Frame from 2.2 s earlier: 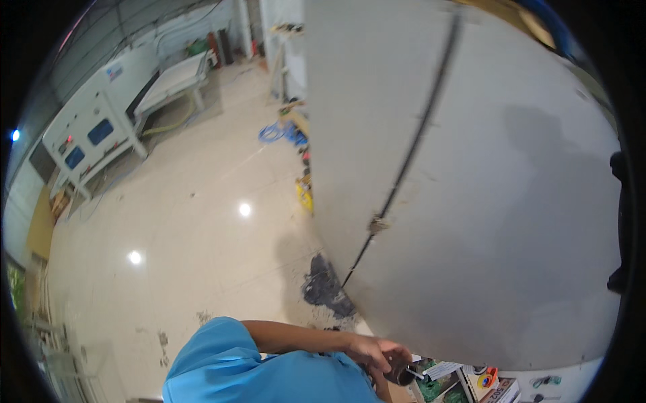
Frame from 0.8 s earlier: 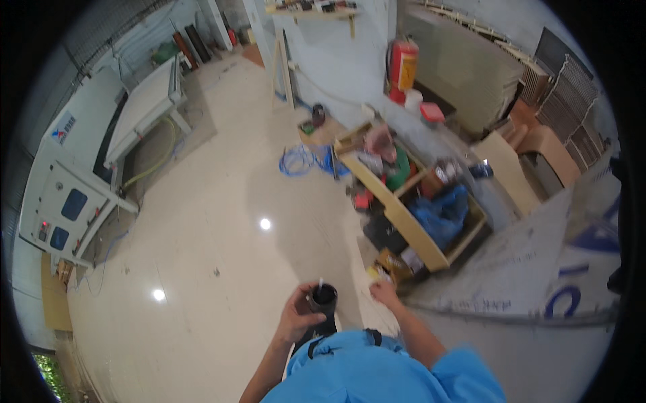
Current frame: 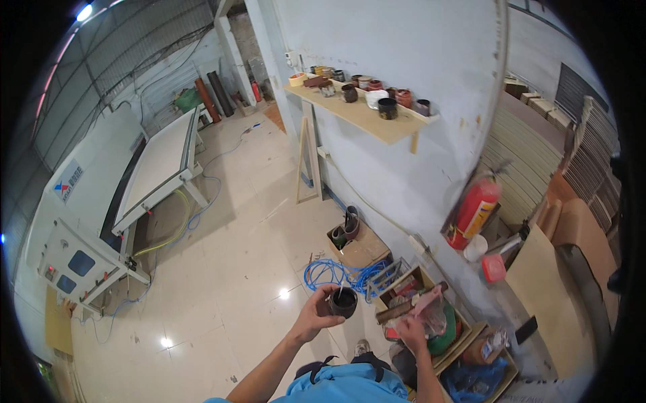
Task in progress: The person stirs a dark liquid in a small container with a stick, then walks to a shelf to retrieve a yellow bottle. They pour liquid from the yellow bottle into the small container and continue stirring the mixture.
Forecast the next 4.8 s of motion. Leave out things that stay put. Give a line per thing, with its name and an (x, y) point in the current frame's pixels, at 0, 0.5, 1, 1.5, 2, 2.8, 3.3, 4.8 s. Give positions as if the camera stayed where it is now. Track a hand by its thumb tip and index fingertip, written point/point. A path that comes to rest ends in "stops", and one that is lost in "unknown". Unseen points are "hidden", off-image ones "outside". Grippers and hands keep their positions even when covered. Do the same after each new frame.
small dark mixing container: (342, 302) (300, 191) (290, 155) (283, 142) (301, 130) (323, 112) (345, 101) (352, 100)
white stirring stick: (341, 290) (297, 179) (290, 146) (281, 134) (300, 122) (323, 105) (346, 95) (352, 93)
black cup: (388, 108) (388, 108) (388, 108) (388, 108) (388, 108) (405, 121) (403, 129) (388, 111)
left hand: (343, 321)/(340, 289) (303, 211)/(301, 189) (290, 172)/(295, 156) (284, 157)/(285, 143) (301, 146)/(303, 131) (320, 129)/(327, 113) (344, 116)/(349, 102) (329, 103)/(323, 89)
right hand: (398, 323)/(399, 324) (346, 137)/(357, 125) (353, 104)/(372, 98) (343, 109)/(354, 92) (343, 112)/(356, 95) (391, 123)/(418, 120) (392, 132)/(411, 123) (358, 106)/(368, 100)

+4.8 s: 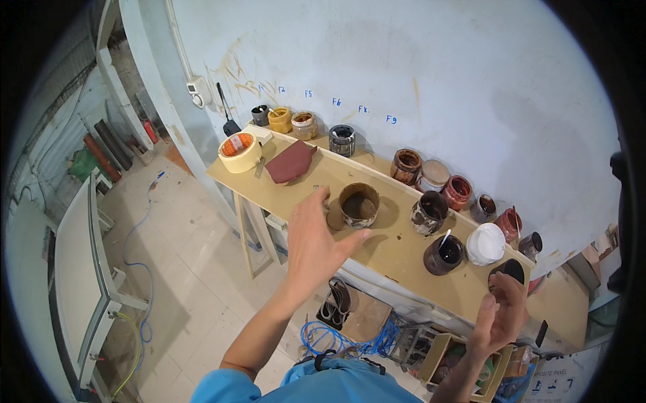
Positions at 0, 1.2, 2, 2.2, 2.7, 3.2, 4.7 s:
small dark mixing container: (443, 255) (443, 255) (440, 259) (439, 281) (403, 371) outside hidden
white stirring stick: (446, 238) (446, 238) (438, 246) (434, 273) hidden hidden hidden
light brown paint-stained cup: (358, 206) (365, 231) (371, 213) (371, 213) (371, 213) (371, 213) hidden
left hand: (360, 232)/(333, 193) (366, 252)/(359, 208) (396, 285)/(399, 241) (406, 299)/(424, 252) (388, 379)/(419, 357) outside unknown
right hand: (486, 298)/(499, 278) (482, 338)/(493, 325) (426, 276)/(455, 247) (418, 296)/(456, 264) (394, 396)/(428, 390) outside unknown

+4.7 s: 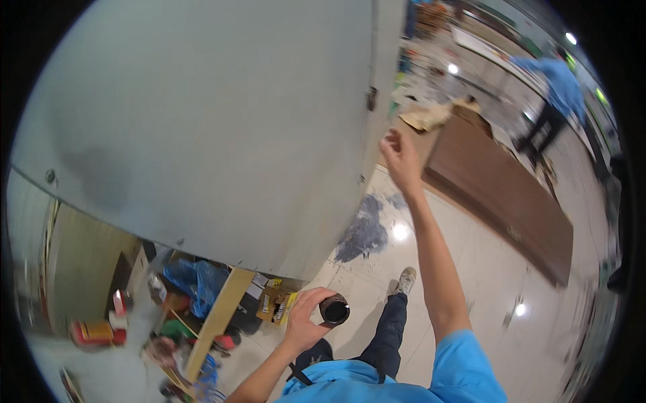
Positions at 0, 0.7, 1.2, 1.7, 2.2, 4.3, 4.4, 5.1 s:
small dark mixing container: (333, 310) (438, 242) (435, 263) (438, 250) (443, 260) (463, 240) (464, 238) (479, 205)
white stirring stick: hidden (436, 246) (432, 269) (433, 238) (441, 248) (460, 231) (461, 229) (477, 198)
grey metal cabinet door: (389, 81) (389, 81) (405, 87) (386, 93) (367, 99) (350, 48) (349, 47) (370, 35)
left hand: (340, 320)/(337, 295) (446, 248)/(421, 229) (446, 266)/(419, 254) (446, 251)/(419, 240) (451, 262)/(426, 250) (466, 256)/(453, 230) (467, 252)/(454, 227) (479, 225)/(473, 194)
right hand: (387, 142)/(394, 133) (406, 114)/(402, 119) (400, 119)/(391, 122) (394, 105)/(388, 111) (390, 102)/(389, 107) (428, 137)/(425, 137) (428, 137)/(426, 137) (457, 145)/(454, 143)

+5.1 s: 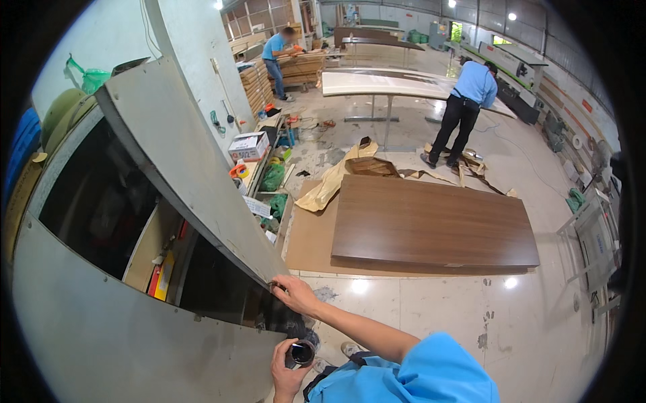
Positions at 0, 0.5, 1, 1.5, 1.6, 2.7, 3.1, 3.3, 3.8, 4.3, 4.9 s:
small dark mixing container: (300, 354) (304, 348) (306, 343) (298, 331) (297, 331) (292, 306) (290, 310) (291, 311) (299, 318) (303, 322) (305, 322)
white stirring stick: (299, 346) (306, 339) (305, 333) (297, 322) (296, 321) hidden hidden hidden hidden hidden (304, 318)
grey metal cabinet door: (192, 171) (199, 173) (239, 166) (265, 144) (263, 143) (348, 220) stops
left hand: (316, 362)/(296, 341) (320, 357)/(303, 334) (321, 351)/(303, 330) (313, 341)/(294, 319) (313, 339)/(295, 318) (298, 306)/(285, 298) (295, 310)/(284, 304) (295, 312)/(284, 305) (304, 319)/(293, 311) (307, 325)/(299, 315) (308, 326)/(301, 318)
right hand: (274, 289)/(274, 284) (282, 284)/(281, 277) (310, 258)/(308, 252) (338, 223)/(335, 220) (340, 223)/(338, 219) (340, 278)/(340, 274) (281, 273)/(280, 271) (276, 277)/(274, 275) (270, 297)/(267, 296) (227, 304)/(225, 301) (227, 301)/(223, 300)

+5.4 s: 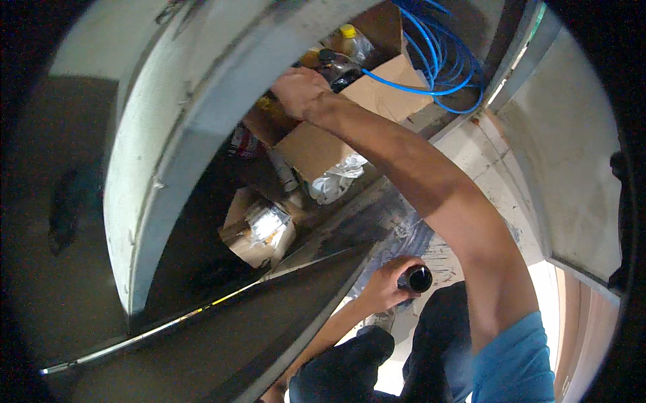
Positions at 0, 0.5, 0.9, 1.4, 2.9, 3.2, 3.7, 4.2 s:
small dark mixing container: (416, 279) (451, 265) (470, 270) (475, 276) stops
white stirring stick: (422, 273) (455, 260) (472, 266) (481, 272) stops
plastic bottle of yellow liquid: (325, 110) (391, 134) (561, 292) (516, 279) (431, 252) (434, 253) (438, 254) (439, 255)
yellow bottle cap: hidden (373, 52) (586, 261) (557, 286) (505, 297) (491, 302) (478, 305) (477, 305)
left hand: (416, 295)/(421, 263) (448, 277)/(457, 252) (459, 279)/(475, 258) (492, 297)/(513, 233) (415, 269)/(436, 235) (416, 267)/(437, 235) stops
right hand: (281, 96)/(277, 90) (377, 89)/(374, 49) (573, 264)/(586, 252) (545, 280)/(563, 280) (499, 304)/(508, 289) (485, 307)/(494, 299) (472, 310)/(481, 302) (471, 310)/(479, 302)

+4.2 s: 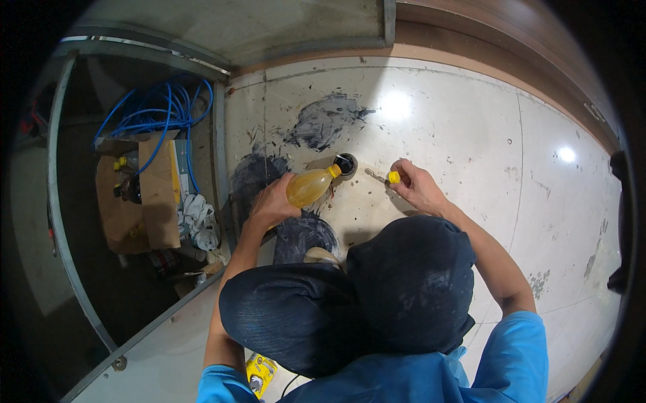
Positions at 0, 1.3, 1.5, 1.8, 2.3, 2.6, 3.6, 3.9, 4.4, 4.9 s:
plastic bottle of yellow liquid: (306, 188) (307, 187) (307, 187) (307, 187) (307, 188) (307, 190) (306, 190) (307, 188) (314, 198) (324, 189)
yellow bottle cap: (394, 177) (390, 178) (390, 178) (389, 176) (385, 171) (374, 159) (358, 154) (339, 164) (332, 184) (346, 172)
left hand: (296, 213)/(293, 178) (295, 211)/(291, 176) (295, 210)/(292, 176) (295, 211)/(293, 177) (299, 213)/(294, 178) (304, 214)/(296, 177) (310, 215)/(300, 176) (312, 214)/(303, 173) (311, 226)/(314, 182) (320, 217)/(319, 176)
right hand: (392, 187)/(393, 172) (389, 187)/(390, 173) (389, 187)/(390, 173) (388, 186)/(389, 172) (384, 179)/(386, 166) (373, 170)/(376, 154) (359, 168)/(355, 147) (345, 177)/(337, 156) (350, 187)/(331, 181) (333, 167)/(360, 160)

